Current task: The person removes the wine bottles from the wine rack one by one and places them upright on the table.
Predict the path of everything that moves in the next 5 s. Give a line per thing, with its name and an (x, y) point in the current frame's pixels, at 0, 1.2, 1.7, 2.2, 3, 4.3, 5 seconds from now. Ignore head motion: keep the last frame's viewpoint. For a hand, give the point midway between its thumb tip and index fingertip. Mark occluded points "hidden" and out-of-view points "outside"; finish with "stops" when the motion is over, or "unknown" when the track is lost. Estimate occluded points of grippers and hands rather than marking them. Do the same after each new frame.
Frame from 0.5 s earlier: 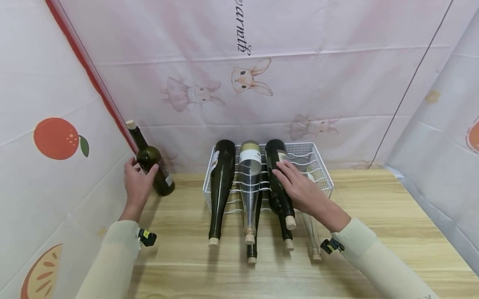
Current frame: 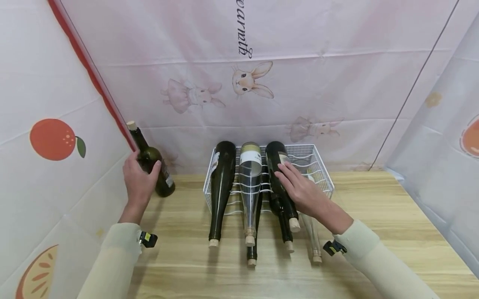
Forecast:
dark green wine bottle with rounded shoulders: (281, 177) (280, 175) (278, 174) (276, 174) (274, 175) (268, 179) (262, 182)
left hand: (146, 156) (169, 154) (178, 153) (190, 154) (211, 158) (238, 166) (247, 170)
right hand: (279, 178) (282, 174) (276, 178) (275, 180) (274, 180) (267, 185) (262, 187)

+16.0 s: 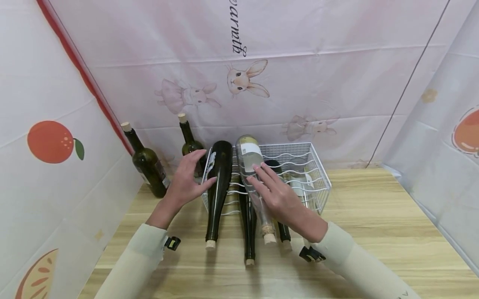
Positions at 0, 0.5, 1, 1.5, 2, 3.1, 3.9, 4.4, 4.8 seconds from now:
clear glass wine bottle with white label: (254, 179) (253, 179) (249, 181) (246, 185) (244, 187) (243, 190) (241, 187) (233, 182) (222, 176)
left hand: (207, 165) (212, 167) (216, 169) (221, 171) (224, 171) (225, 172) (220, 170) (211, 167) (203, 166)
right hand: (247, 185) (247, 184) (245, 188) (241, 191) (241, 194) (239, 196) (236, 193) stops

